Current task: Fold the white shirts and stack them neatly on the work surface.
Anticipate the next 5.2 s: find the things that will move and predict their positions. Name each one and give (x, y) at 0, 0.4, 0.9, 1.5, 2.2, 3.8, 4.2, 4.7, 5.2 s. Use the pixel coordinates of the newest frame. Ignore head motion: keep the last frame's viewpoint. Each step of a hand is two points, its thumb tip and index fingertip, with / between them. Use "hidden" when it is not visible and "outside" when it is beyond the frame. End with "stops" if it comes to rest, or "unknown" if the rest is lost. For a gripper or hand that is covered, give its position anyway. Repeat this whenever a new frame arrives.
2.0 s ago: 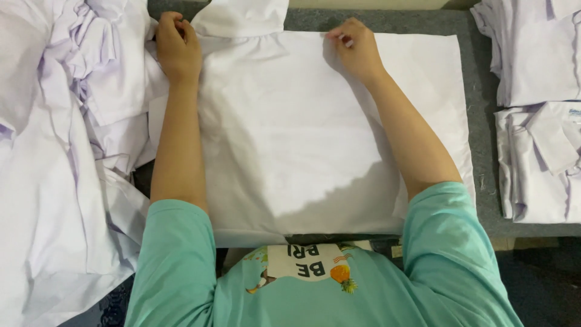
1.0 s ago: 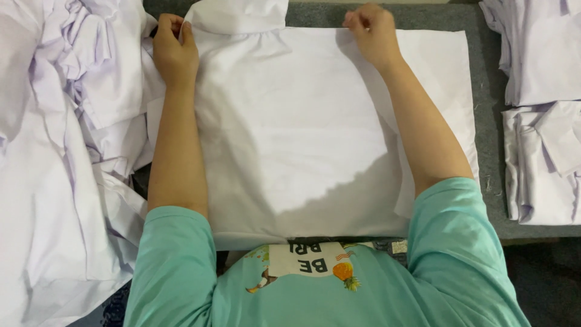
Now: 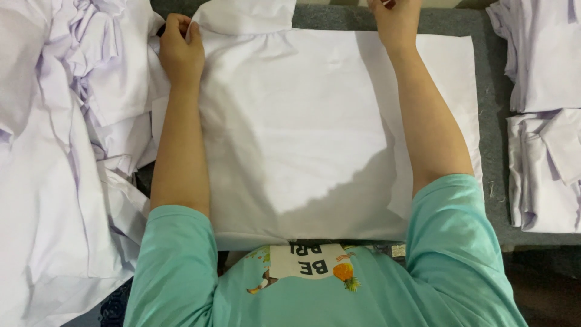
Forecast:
white short-sleeved shirt: (313, 132) (307, 132) (306, 131) (298, 136) (295, 143) (285, 144) (287, 143) stops
left hand: (192, 25)/(191, 26) (192, 25)/(190, 25) (191, 26)/(189, 25) (192, 32)/(193, 7) (207, 21)/(209, 9) (206, 28)/(211, 20) (216, 39)/(208, 18) (238, 51)/(234, 28) (257, 66)/(249, 40)
right hand: outside (334, 63)/(327, 62) (329, 74)/(326, 77) outside/(380, 6) outside unknown

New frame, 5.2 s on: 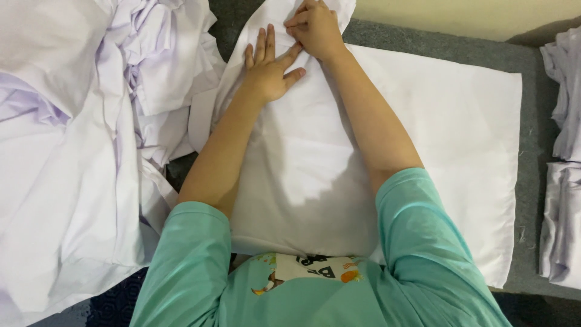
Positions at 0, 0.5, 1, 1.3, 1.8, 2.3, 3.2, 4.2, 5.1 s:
white short-sleeved shirt: (345, 149) (356, 152) (385, 172) (392, 179) (411, 179) stops
left hand: (304, 69)/(300, 42) (306, 60)/(303, 44) (300, 52)/(292, 34) (298, 52)/(283, 28) (301, 43)/(279, 15) (286, 90)/(272, 61) (308, 159)/(298, 127) (265, 116)/(248, 89) (285, 59)/(266, 34)
right hand: (289, 27)/(283, 26) (368, 4)/(370, 2) (440, 34)/(434, 27) (458, 29)/(466, 43) (420, 72)/(426, 51) (492, 91)/(504, 73) (417, 103)/(428, 81) (469, 82)/(487, 64) (479, 80)/(493, 64)

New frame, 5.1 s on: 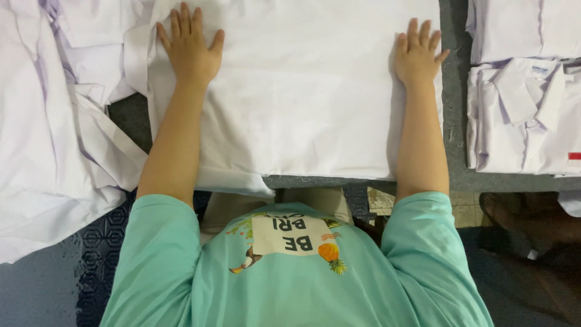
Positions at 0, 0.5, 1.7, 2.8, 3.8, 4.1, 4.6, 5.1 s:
white short-sleeved shirt: (292, 77) (306, 74) (260, 88) (227, 80) (274, 75) stops
left hand: (219, 30)/(196, 7) (200, 28)/(175, 7) (172, 23)/(165, 23) (158, 20)/outside (158, 22)/(176, 10) stops
right hand: (404, 33)/(416, 17) (419, 40)/(418, 30) (365, 9)/(361, 7) unknown

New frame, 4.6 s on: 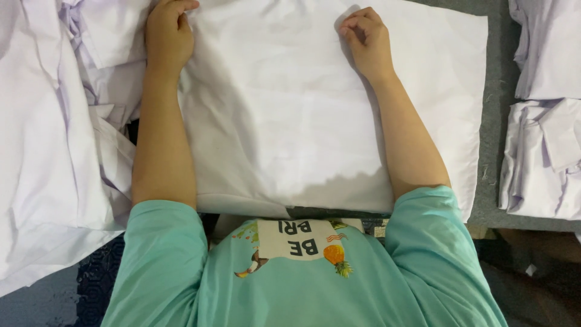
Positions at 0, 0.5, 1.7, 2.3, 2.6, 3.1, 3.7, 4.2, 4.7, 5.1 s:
white short-sleeved shirt: (315, 98) (312, 98) (310, 102) (327, 91) stops
left hand: (179, 16)/(198, 6) (178, 17)/(198, 6) (180, 21)/(198, 10) (273, 39)/(264, 9) (270, 32)/(258, 3) (289, 54)/(284, 26) (221, 121)/(206, 91) (283, 162)/(275, 126) (217, 146)/(192, 117) (186, 128)/(170, 114)
right hand: (346, 28)/(341, 30) (354, 25)/(351, 27) outside (315, 43)/(325, 14) (435, 24)/(449, 6) (333, 85)/(347, 55) (438, 130)/(452, 111) (327, 143)/(332, 112) (397, 136)/(401, 116) (339, 140)/(336, 135)

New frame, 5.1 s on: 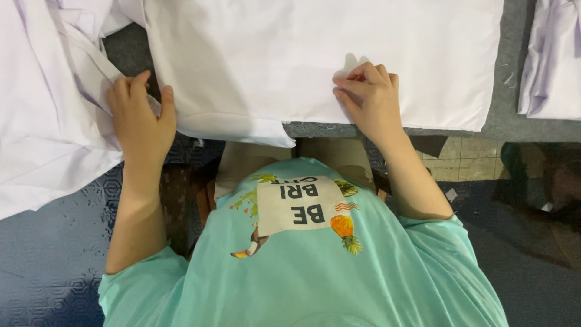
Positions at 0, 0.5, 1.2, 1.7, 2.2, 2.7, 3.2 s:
white short-sleeved shirt: (318, 29) (318, 29) (321, 35) (332, 33) (337, 31) (334, 31) (330, 29)
left hand: (166, 87)/(147, 72) (166, 75)/(146, 58) (160, 60)/(139, 44) (156, 48)/(135, 27) (159, 45)/(140, 23) (156, 48)/(140, 27) (154, 50)/(136, 29)
right hand: (337, 89)/(334, 84) (401, 78)/(398, 72) (529, 65)/(531, 80) (349, 87)/(358, 52) (482, 49)/(506, 29) (400, 50)/(413, 15) (428, 47)/(457, 9)

